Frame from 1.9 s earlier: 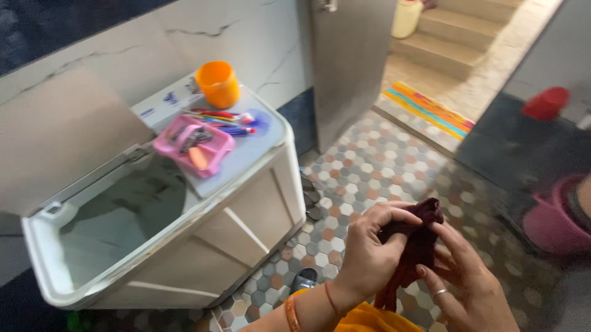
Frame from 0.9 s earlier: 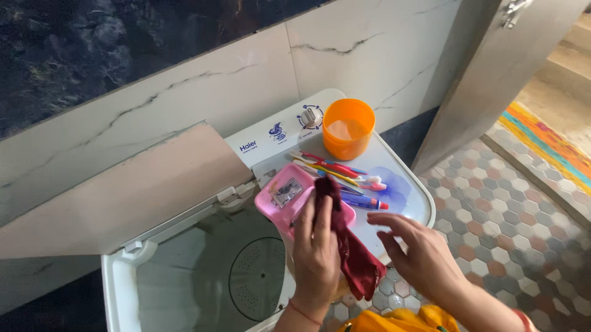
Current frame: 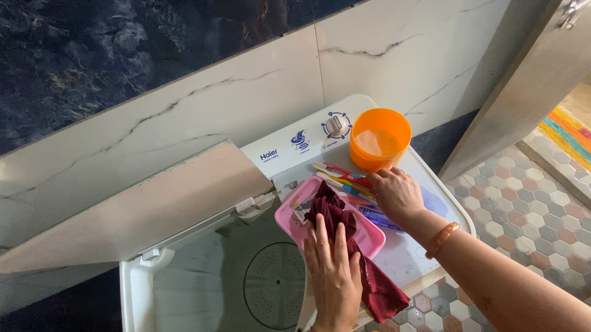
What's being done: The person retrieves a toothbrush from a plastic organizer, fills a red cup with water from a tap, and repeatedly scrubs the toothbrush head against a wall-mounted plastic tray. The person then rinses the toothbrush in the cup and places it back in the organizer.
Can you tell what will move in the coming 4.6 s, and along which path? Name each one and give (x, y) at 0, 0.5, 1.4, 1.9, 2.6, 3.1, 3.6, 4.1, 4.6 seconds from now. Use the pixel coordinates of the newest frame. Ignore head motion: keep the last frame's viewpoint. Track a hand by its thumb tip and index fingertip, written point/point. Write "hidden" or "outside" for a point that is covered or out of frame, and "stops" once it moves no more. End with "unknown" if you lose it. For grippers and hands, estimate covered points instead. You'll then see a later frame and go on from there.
pink and blue toothbrush: (344, 174) (348, 176) (354, 177) (351, 172) (354, 166) (403, 176) (547, 272) outside outside
red and white toothbrush: (358, 179) (353, 176) (365, 199) (366, 200) (368, 203) (404, 214) (404, 214) hidden hidden
left hand: (358, 254)/(338, 223) (354, 255)/(338, 225) (320, 159)/(325, 155) (320, 158)/(321, 151) (331, 158)/(331, 150) (383, 168)/(379, 158) (556, 288)/(567, 266) outside outside
right hand: (377, 188)/(367, 177) (373, 187)/(370, 177) (376, 214)/(377, 207) (379, 217)/(376, 207) (383, 218)/(380, 204) (417, 197)/(420, 177) (567, 300)/(575, 286) outside outside

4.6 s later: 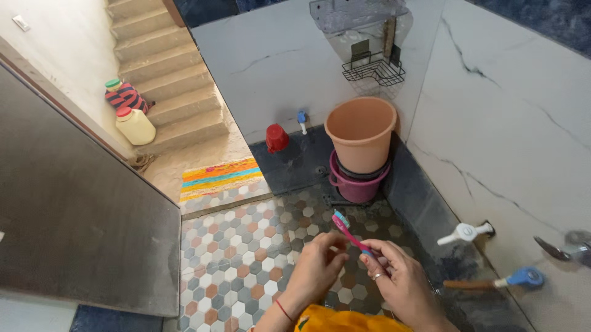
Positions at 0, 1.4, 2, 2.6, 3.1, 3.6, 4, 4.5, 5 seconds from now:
pink and blue toothbrush: (356, 241) (353, 165) (413, 250) (430, 290) (474, 248) (450, 262) (452, 259) stops
red plastic mug: (276, 138) (310, 140) (413, 231) (435, 265) (430, 267) (446, 264) stops
white tap handle: (464, 231) (464, 231) (464, 231) (464, 231) (473, 246) (471, 254) stops
left hand: (345, 257)/(345, 242) (311, 170)/(295, 152) (400, 233)/(387, 238) (412, 262)/(416, 271) (424, 268)/(409, 270) (435, 262)/(420, 267) stops
right hand: (363, 256)/(365, 242) (346, 172)/(350, 164) (413, 260)/(417, 251) (426, 300)/(426, 288) (458, 256)/(485, 248) (473, 266)/(466, 265) (479, 268)/(469, 264) stops

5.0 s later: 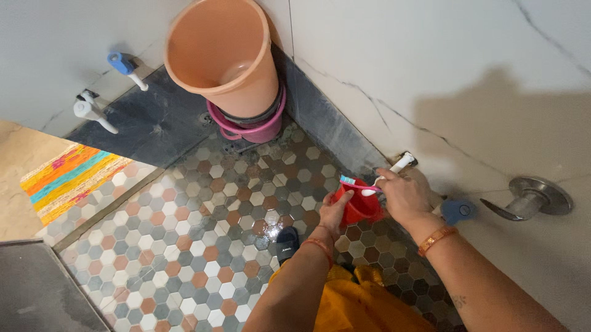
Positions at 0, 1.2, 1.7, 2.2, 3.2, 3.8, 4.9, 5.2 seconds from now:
pink and blue toothbrush: (363, 186) (377, 175) (350, 210) (377, 323) outside outside outside outside
red plastic mug: (359, 204) (359, 202) (305, 223) (345, 316) outside outside outside outside
left hand: (350, 192)/(336, 192) (350, 191)/(336, 190) (282, 225)/(280, 211) (298, 330)/(310, 275) outside outside outside outside
right hand: (393, 192)/(379, 186) (382, 186)/(400, 182) (359, 221)/(356, 210) (407, 303)/(386, 270) outside outside outside outside

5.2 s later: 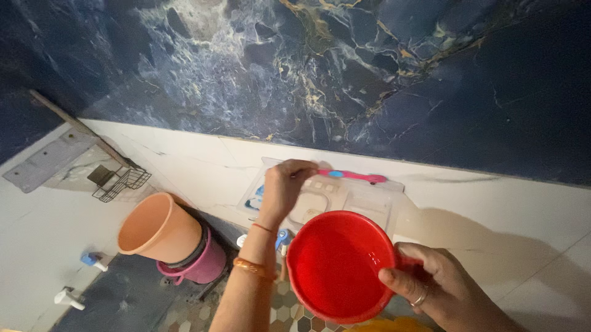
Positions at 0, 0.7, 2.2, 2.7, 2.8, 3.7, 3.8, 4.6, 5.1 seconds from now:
pink and blue toothbrush: (345, 174) (342, 173) (344, 171) (335, 171) (313, 170) (270, 164) (267, 153) (280, 163) (293, 164)
red plastic mug: (342, 267) (342, 259) (368, 234) (358, 235) (356, 235) (385, 202) (384, 199) (394, 193) (388, 192)
left hand: (318, 171)/(319, 167) (318, 170)/(318, 166) (307, 166)/(308, 162) (296, 171)/(296, 165) (292, 171)/(292, 166) (237, 175)/(237, 169) (230, 171)/(230, 167) (245, 166)/(247, 163) (260, 168)/(260, 164)
right hand: (388, 267)/(390, 276) (390, 258)/(391, 270) (413, 233)/(408, 242) (398, 234)/(393, 237) (395, 235)/(389, 236) (420, 202)/(414, 203) (418, 202)/(413, 202) (427, 197)/(421, 194) (424, 187)/(417, 197)

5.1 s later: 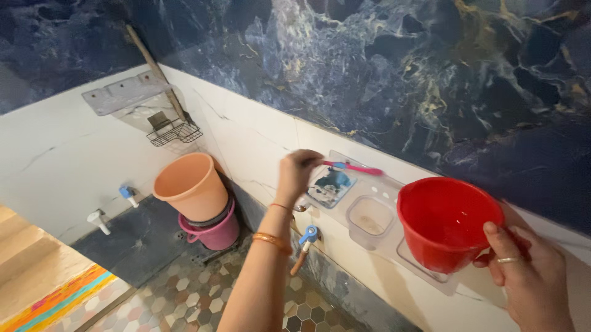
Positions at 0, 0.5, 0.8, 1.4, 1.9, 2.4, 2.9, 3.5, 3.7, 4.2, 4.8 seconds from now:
pink and blue toothbrush: (348, 167) (342, 164) (335, 165) (309, 159) (303, 155) (423, 224) (325, 151) (321, 156) (323, 160) (311, 157) (318, 163)
left hand: (319, 161)/(319, 157) (311, 160)/(309, 156) (300, 160)/(298, 158) (290, 165)/(289, 162) (280, 166)/(279, 164) (415, 213)/(416, 209) (296, 146)/(297, 141) (297, 154)/(296, 150) (296, 155)/(295, 153) (288, 163)/(286, 162) (300, 163)/(299, 159)
right hand: (495, 230)/(479, 238) (492, 222)/(484, 224) (494, 223)/(489, 222) (492, 229)/(490, 216) (490, 225)/(489, 217) (490, 227)/(488, 212) (483, 233)/(477, 245) (484, 232)/(480, 235) (490, 231)/(487, 232) (494, 229)/(487, 238) (495, 228)/(490, 217)

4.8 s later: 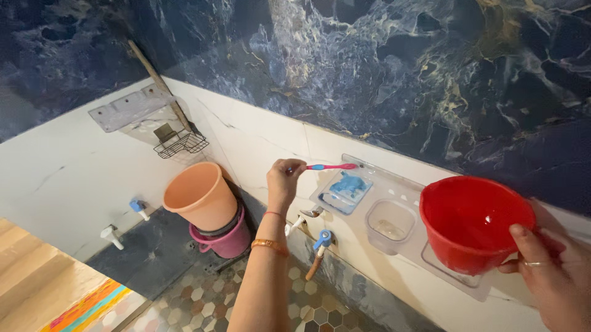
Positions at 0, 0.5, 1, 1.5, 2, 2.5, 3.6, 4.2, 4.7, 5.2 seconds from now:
pink and blue toothbrush: (326, 167) (354, 176) (348, 176) (378, 183) (328, 186) (340, 194) (380, 215) (393, 212) (401, 205) (453, 226)
red plastic mug: (476, 223) (470, 225) (469, 224) (473, 225) (471, 224) (472, 222) (374, 286) (395, 300) (405, 306) (430, 320)
left hand: (307, 167)/(306, 163) (326, 168)/(323, 165) (330, 172)/(331, 170) (342, 173)/(345, 169) (309, 188)/(306, 185) (315, 200)/(313, 199) (348, 220)/(349, 215) (360, 215)/(360, 211) (378, 210)/(377, 205) (410, 219)/(407, 215)
right hand: (520, 225)/(512, 214) (511, 228)/(504, 234) (509, 228)/(502, 234) (512, 227)/(503, 237) (513, 228)/(504, 233) (508, 224)/(501, 238) (409, 290)/(420, 316) (428, 294)/(436, 318) (442, 298)/(453, 325) (472, 312)/outside

